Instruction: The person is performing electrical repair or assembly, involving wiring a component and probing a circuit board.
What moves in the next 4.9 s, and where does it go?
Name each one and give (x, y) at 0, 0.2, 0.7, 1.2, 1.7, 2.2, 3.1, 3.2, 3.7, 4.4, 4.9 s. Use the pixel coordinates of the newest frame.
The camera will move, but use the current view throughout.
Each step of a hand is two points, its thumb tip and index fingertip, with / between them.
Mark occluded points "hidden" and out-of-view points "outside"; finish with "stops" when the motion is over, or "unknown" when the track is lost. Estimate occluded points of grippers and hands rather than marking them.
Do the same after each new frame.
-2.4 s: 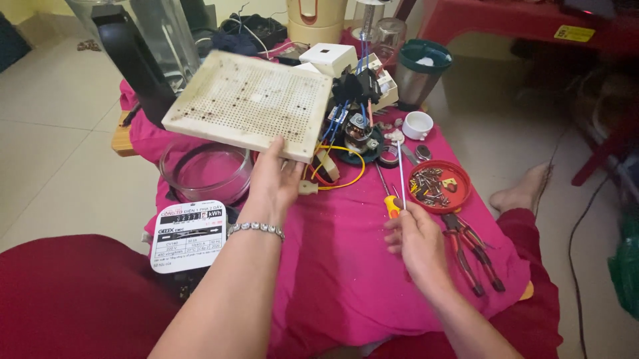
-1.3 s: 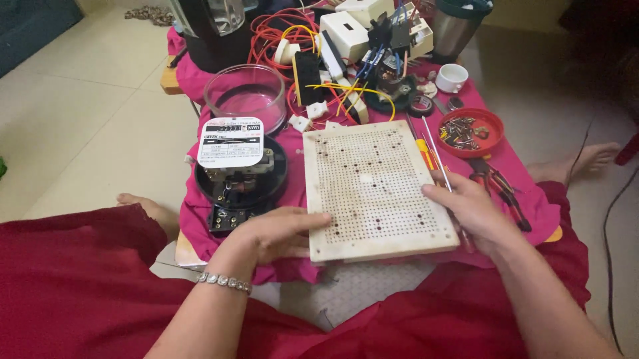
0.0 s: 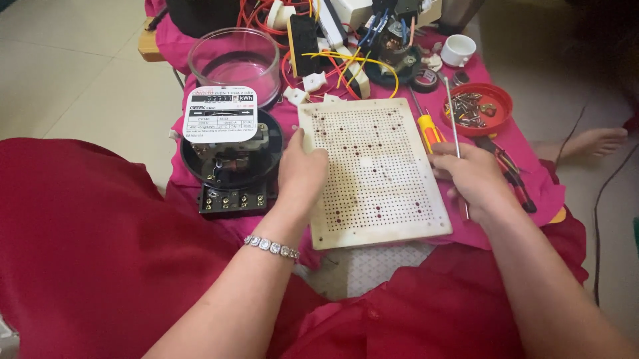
long red-handled screwdriver: (456, 148) (460, 149) (460, 152) (460, 152) (460, 151) (460, 153) (458, 143) (466, 137) (539, 155) (550, 170) (500, 155)
yellow-handled screwdriver: (425, 123) (425, 123) (425, 123) (425, 123) (425, 123) (425, 123) (427, 122) (430, 120) (482, 129) (514, 141) (520, 140)
left hand: (318, 157)/(299, 131) (316, 155)/(298, 130) (308, 160)/(291, 130) (313, 158)/(289, 130) (296, 146)/(291, 125) (296, 153)/(292, 124) (309, 143)/(296, 134) (310, 144)/(298, 133) (313, 149)/(310, 133) (319, 139)/(320, 126) (320, 140)/(320, 129)
right hand: (438, 160)/(435, 148) (440, 162)/(435, 149) (444, 172)/(435, 149) (450, 177)/(435, 151) (448, 176)/(435, 151) (448, 176)/(433, 150) (435, 158)/(448, 156) (443, 154)/(453, 154) (517, 165)/(510, 172) (528, 176)/(537, 173) (467, 173)/(485, 181)

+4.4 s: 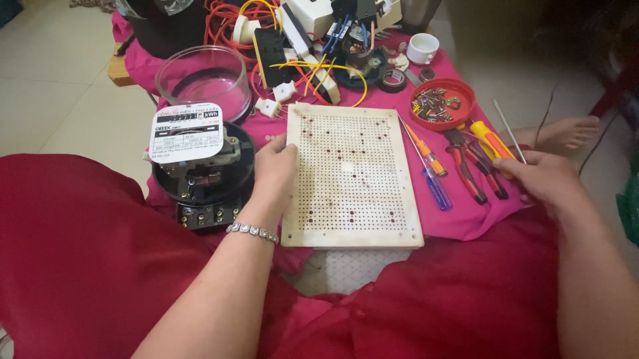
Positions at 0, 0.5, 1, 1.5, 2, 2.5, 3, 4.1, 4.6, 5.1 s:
white perforated board: (350, 177) (353, 177) (353, 177) (354, 176) (353, 176) (353, 177) (352, 176) (357, 187) (379, 196) (378, 177)
long red-handled screwdriver: (521, 158) (468, 148) (502, 142) (521, 138) (463, 131) (449, 151) (482, 77) (451, 136) (481, 148) (486, 181)
blue-handled screwdriver: (427, 174) (427, 174) (459, 158) (488, 148) hidden hidden hidden hidden hidden (483, 154)
small orange tester screwdriver: (422, 147) (422, 147) (422, 147) (422, 147) (422, 147) (421, 147) (448, 69) hidden hidden hidden
left hand: (291, 150)/(292, 137) (293, 150)/(293, 140) (293, 151)/(293, 141) (293, 150)/(293, 141) (292, 152)/(291, 141) (292, 152)/(293, 141) (291, 150)/(292, 141) (305, 140)/(311, 124) (312, 143)/(314, 125) (294, 142)/(301, 119)
right hand: (500, 166)/(510, 161) (439, 168)/(458, 174) (473, 174)/(477, 168) (494, 159)/(504, 157) (446, 156)/(455, 150) (440, 165)/(453, 173) (454, 95)/(461, 100) (437, 129)/(428, 137) (464, 143)/(456, 160) (471, 167)/(455, 178)

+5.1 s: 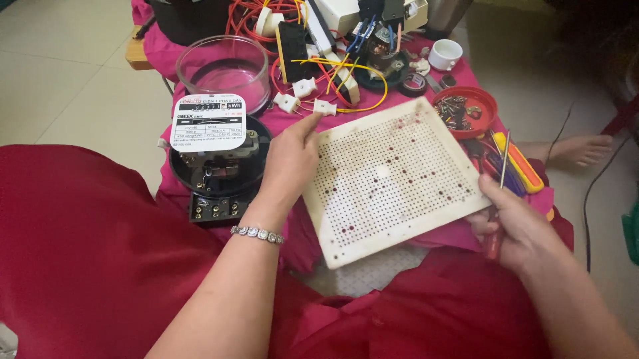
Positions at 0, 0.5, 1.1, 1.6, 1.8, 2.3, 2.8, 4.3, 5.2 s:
white perforated board: (392, 181) (384, 193) (383, 189) (384, 187) (383, 187) (383, 185) (373, 185) stops
long red-handled screwdriver: (500, 191) (482, 188) (474, 182) (466, 182) (465, 182) (448, 176) (414, 169) stops
left hand: (310, 140)/(319, 117) (324, 148)/(328, 125) (319, 149)/(324, 127) (323, 151)/(326, 131) (319, 155)/(326, 135) (322, 160)/(323, 139) (339, 160)/(329, 135) (354, 161)/(326, 135) (354, 173)/(318, 150)
right hand: (485, 176)/(468, 186) (468, 191)/(475, 202) (451, 187)/(466, 197) (447, 192)/(463, 188) (444, 194)/(461, 188) (455, 189)/(451, 167) (418, 177)/(416, 160) (412, 173)/(410, 161) (416, 173)/(412, 163)

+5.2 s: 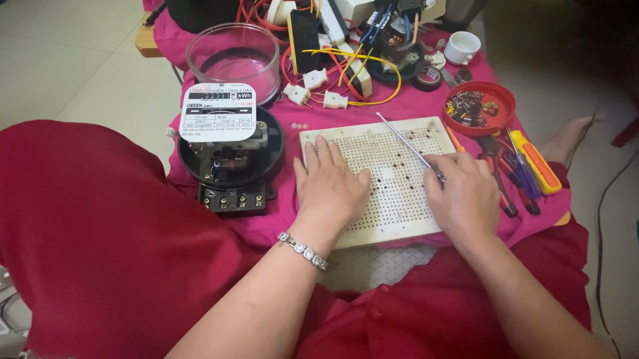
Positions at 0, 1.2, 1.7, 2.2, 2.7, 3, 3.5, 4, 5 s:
left hand: (366, 169)/(329, 144) (354, 174)/(325, 150) (350, 169)/(327, 141) (350, 171)/(335, 141) (354, 163)/(338, 132) (355, 163)/(337, 133) (355, 163)/(342, 134) (355, 163)/(339, 133) (370, 161)/(340, 131)
right hand: (430, 172)/(426, 161) (423, 176)/(423, 163) (425, 176)/(428, 161) (426, 175)/(429, 164) (426, 179)/(427, 165) (426, 179)/(427, 165) (425, 180)/(428, 166) (423, 178)/(429, 164) (446, 172)/(452, 149)

